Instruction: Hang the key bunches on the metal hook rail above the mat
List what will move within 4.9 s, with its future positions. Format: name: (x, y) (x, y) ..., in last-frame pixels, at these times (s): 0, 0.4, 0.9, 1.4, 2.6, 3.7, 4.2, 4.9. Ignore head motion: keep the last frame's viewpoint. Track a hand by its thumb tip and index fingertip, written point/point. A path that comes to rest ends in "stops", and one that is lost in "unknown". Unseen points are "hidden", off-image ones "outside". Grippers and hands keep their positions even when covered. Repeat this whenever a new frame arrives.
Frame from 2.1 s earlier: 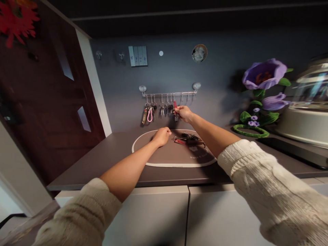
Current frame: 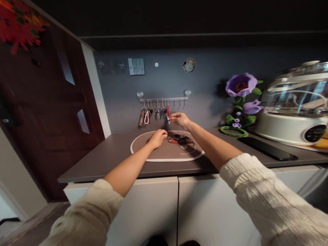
key bunch with brown leather strap: (183, 141) (183, 141) (182, 140) (181, 139) (178, 136) (176, 137) (179, 135) (179, 115)
left hand: (166, 135)/(168, 136) (168, 134)/(171, 135) (169, 135)/(170, 136) (168, 135)/(170, 136) (174, 128)/(174, 131) (169, 125)/(170, 128) (171, 128)/(172, 131) (168, 128)/(169, 133)
right hand: (171, 119)/(171, 117) (178, 130)/(177, 131) (180, 136)/(180, 137) (182, 134)/(182, 135) (178, 127)/(178, 128) (177, 129)/(177, 128) (177, 124)/(178, 125) (180, 104)/(179, 106)

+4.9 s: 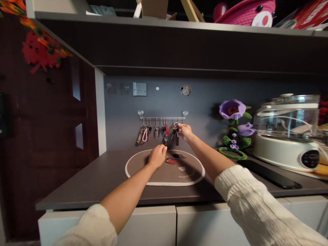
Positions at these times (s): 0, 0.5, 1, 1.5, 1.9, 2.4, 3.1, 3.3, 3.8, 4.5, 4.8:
black-headed key bunch: (178, 156) (178, 156) (178, 156) (178, 156) (178, 156) (175, 155) (173, 155) (171, 154) (167, 154) (164, 152) (165, 152)
left hand: (166, 147)/(166, 152) (165, 147)/(166, 152) (165, 147)/(165, 152) (165, 148)/(166, 152) (165, 150)/(167, 152) (166, 151)/(167, 153) (165, 151)/(167, 153) (164, 150)/(166, 151) (165, 148)/(166, 150) (162, 144)/(163, 146) (163, 144)/(164, 146)
right hand: (177, 124)/(177, 125) (175, 122)/(174, 124) (175, 127)/(175, 127) (178, 137)/(177, 136) (177, 150)/(175, 148) (175, 152)/(172, 153) (174, 151)/(173, 152) (173, 148)/(171, 148) (169, 147)/(168, 147) (168, 147)/(166, 147) (166, 147)/(167, 147)

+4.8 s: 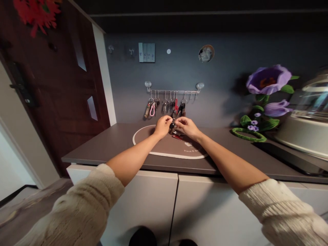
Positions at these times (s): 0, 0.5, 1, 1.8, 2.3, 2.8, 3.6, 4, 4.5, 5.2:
black-headed key bunch: (173, 127) (176, 124) (190, 113) (190, 107) stops
key bunch with red tag: (177, 137) (177, 137) (177, 137) (177, 137) (177, 137) (177, 137) (174, 135) (174, 134) (172, 129) (174, 127)
left hand: (171, 119)/(173, 121) (173, 121)/(174, 119) (173, 124)/(174, 127) (170, 123)/(172, 126) (169, 124)/(170, 126) (168, 125)/(170, 127) (172, 134)/(172, 135) (171, 129)/(171, 131) (170, 123)/(171, 125) (172, 121)/(172, 123)
right hand: (175, 122)/(175, 123) (179, 119)/(180, 121) (193, 107)/(193, 109) (193, 99)/(190, 102) (194, 103)/(193, 104) (188, 112)/(188, 114) (175, 132)/(175, 133) (175, 131)/(175, 131) (174, 127)/(174, 126) (175, 124)/(177, 124)

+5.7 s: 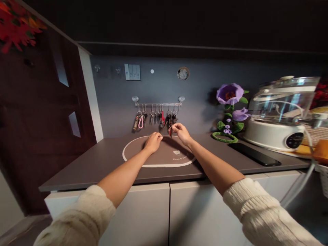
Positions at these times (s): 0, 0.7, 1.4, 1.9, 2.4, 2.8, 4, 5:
key bunch with tan strap: (136, 122) (136, 122) (136, 122) (136, 122) (136, 122) (136, 122) (140, 116) (145, 121)
key bunch with pink loop: (141, 122) (141, 122) (141, 122) (141, 122) (141, 122) (141, 122) (148, 121) (146, 124)
key bunch with red strap: (162, 120) (162, 120) (162, 120) (162, 120) (162, 120) (162, 120) (165, 118) (166, 112)
key bunch with brown leather strap: (168, 120) (168, 120) (168, 120) (168, 120) (168, 120) (168, 120) (171, 115) (172, 105)
black-headed key bunch: (174, 118) (174, 118) (174, 118) (174, 118) (174, 118) (174, 118) (176, 114) (175, 100)
key bunch with red tag: (171, 131) (181, 114) (179, 116) (179, 116) (179, 116) (179, 116) (180, 113) (178, 97)
left hand: (161, 137)/(162, 139) (162, 138)/(162, 141) (161, 137)/(161, 136) (159, 137)/(147, 116) (150, 155)/(136, 129) (147, 145)/(135, 126) (149, 111)/(146, 113) (155, 119)/(150, 117)
right hand: (172, 126)/(173, 128) (181, 110)/(182, 112) (182, 122)/(183, 122) (169, 133)/(177, 116) (168, 148)/(179, 126) (171, 139)/(176, 124) (170, 112)/(179, 111) (170, 100)/(177, 95)

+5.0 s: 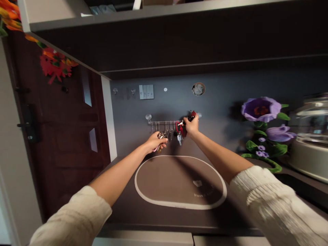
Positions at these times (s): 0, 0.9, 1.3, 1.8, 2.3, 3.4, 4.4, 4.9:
key bunch with tan strap: (158, 141) (151, 165) (151, 165) (151, 165) (151, 165) hidden hidden hidden
key bunch with pink loop: (159, 146) (153, 172) stops
small silver key bunch: (169, 135) (169, 135) (168, 133) (170, 133) (170, 162) hidden hidden hidden
small dark and silver key bunch: (174, 134) (174, 134) (175, 134) (176, 131) (178, 163) hidden hidden hidden
key bunch with red strap: (180, 131) (176, 161) (176, 161) (176, 161) hidden hidden hidden hidden
key bunch with brown leather strap: (187, 124) (195, 171) stops
black-headed key bunch: (190, 118) (187, 164) (187, 164) (187, 164) hidden hidden hidden hidden
left hand: (169, 139)/(164, 137) (166, 155)/(162, 149) (172, 135)/(172, 135) (173, 136)/(174, 135) (170, 158)/(166, 156) (147, 151)/(144, 170) (159, 161)/(162, 162) (160, 163)/(163, 162)
right hand: (185, 118)/(191, 112) (180, 150)/(181, 145) (171, 136)/(172, 135) (172, 133)/(173, 135) (178, 163)/(178, 163) (192, 149)/(193, 169) (168, 156)/(165, 157) (167, 159)/(164, 159)

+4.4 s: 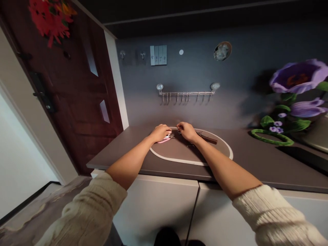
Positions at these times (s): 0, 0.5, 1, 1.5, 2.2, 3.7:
left hand: (171, 131)/(173, 133) (171, 133)/(173, 132) (169, 127)/(172, 125) (169, 123)/(171, 121) (172, 126)/(172, 121) (153, 117)/(155, 119)
right hand: (179, 128)/(175, 128) (177, 130)/(174, 130) (174, 129)/(171, 130) (172, 125)/(172, 125) (175, 120)/(174, 121) unknown

